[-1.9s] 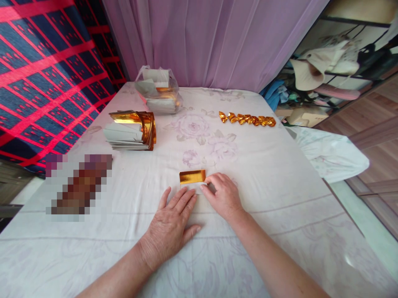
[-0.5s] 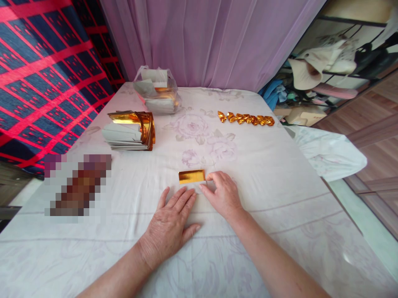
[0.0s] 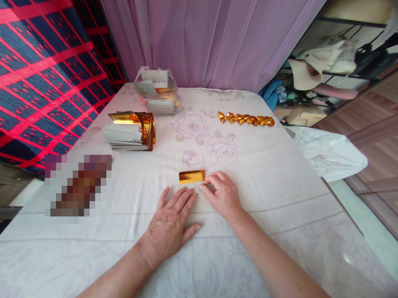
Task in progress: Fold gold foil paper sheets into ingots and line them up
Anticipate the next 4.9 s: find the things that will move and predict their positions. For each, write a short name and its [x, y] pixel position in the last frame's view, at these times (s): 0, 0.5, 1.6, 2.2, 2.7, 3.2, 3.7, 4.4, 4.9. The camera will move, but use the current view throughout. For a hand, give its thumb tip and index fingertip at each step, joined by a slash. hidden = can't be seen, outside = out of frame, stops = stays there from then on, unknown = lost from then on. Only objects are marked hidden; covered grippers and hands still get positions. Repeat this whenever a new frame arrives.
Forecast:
left hand: [200, 223]/[197, 196] [200, 222]/[197, 194] [201, 222]/[197, 195] [204, 221]/[200, 195] [194, 217]/[191, 195] [187, 213]/[184, 196] [185, 212]/[184, 196] stops
right hand: [203, 183]/[205, 186] [203, 184]/[205, 185] [206, 188]/[205, 186] [205, 188]/[204, 185] [204, 187]/[203, 185] [201, 185]/[202, 184] [198, 187]/[205, 183] [188, 207]/[186, 185] [197, 203]/[197, 181]

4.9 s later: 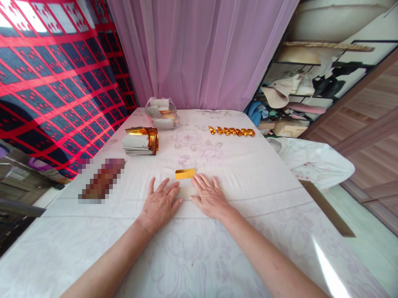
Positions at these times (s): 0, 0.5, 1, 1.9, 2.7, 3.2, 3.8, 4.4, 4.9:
gold foil paper sheet with white back: [185, 178] [187, 176] [186, 177] [187, 177] [188, 178] [189, 179] [190, 178] [193, 176] [186, 178]
left hand: [181, 198]/[181, 191] [190, 196]/[190, 183] [176, 191]/[179, 182] [178, 187]/[180, 179] [178, 188]/[180, 182] [178, 188]/[182, 181] [177, 187]/[182, 182] [187, 195]/[188, 190] [187, 191]/[184, 175]
right hand: [190, 195]/[191, 179] [191, 195]/[190, 180] [192, 195]/[191, 179] [197, 182]/[195, 176] [199, 179]/[194, 179] [202, 176]/[197, 177] [202, 178]/[199, 183] [205, 172]/[203, 177] [195, 180]/[192, 182]

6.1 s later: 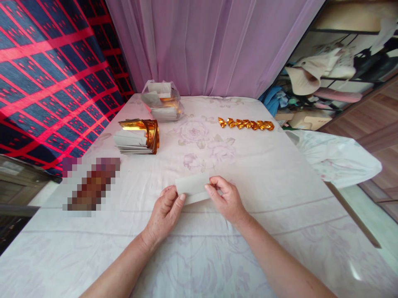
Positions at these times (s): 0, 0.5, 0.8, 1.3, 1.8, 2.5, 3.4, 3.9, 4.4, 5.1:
left hand: [184, 196]/[190, 193] [188, 202]/[184, 176] [190, 206]/[193, 188] [199, 221]/[200, 199] [198, 220]/[201, 199] [195, 216]/[199, 200] [195, 215]/[196, 200] [189, 201]/[191, 201] [186, 199]/[192, 183] [200, 216]/[201, 195]
right hand: [207, 186]/[208, 190] [209, 182]/[209, 185] [208, 183]/[208, 186] [210, 183]/[210, 186] [213, 184]/[210, 185] [214, 189]/[207, 189] [215, 197]/[205, 198] [209, 193]/[207, 195] [209, 187]/[212, 195] [209, 186]/[213, 194]

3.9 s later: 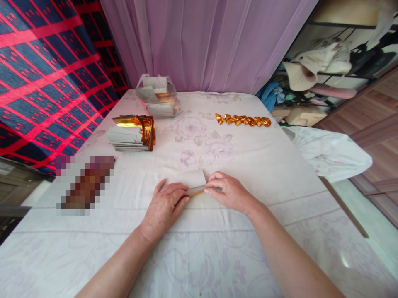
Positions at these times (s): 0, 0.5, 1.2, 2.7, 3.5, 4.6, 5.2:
left hand: [186, 197]/[188, 198] [184, 195]/[190, 180] [198, 212]/[198, 191] [197, 210]/[197, 190] [187, 192]/[191, 188] [187, 196]/[189, 195] [187, 201]/[192, 194]

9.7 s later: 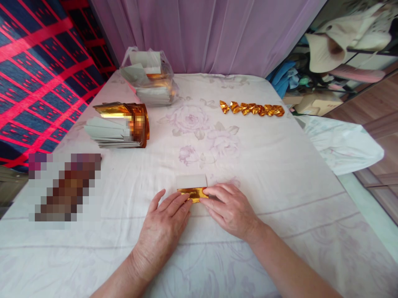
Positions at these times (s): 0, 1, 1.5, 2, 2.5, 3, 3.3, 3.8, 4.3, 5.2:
left hand: [187, 210]/[193, 201] [186, 211]/[196, 203] [188, 211]/[196, 203] [189, 213]/[198, 202] [191, 215]/[199, 202] [186, 214]/[192, 204] [182, 213]/[187, 205] [174, 211]/[180, 207] [175, 213]/[182, 207] [183, 214]/[189, 202]
right hand: [208, 202]/[200, 200] [212, 206]/[203, 205] [223, 198]/[214, 200] [206, 192]/[197, 194] [203, 194]/[198, 196] [203, 194]/[198, 196] [203, 194]/[198, 196] [204, 194]/[199, 196] [185, 196]/[198, 194] [206, 194]/[202, 193]

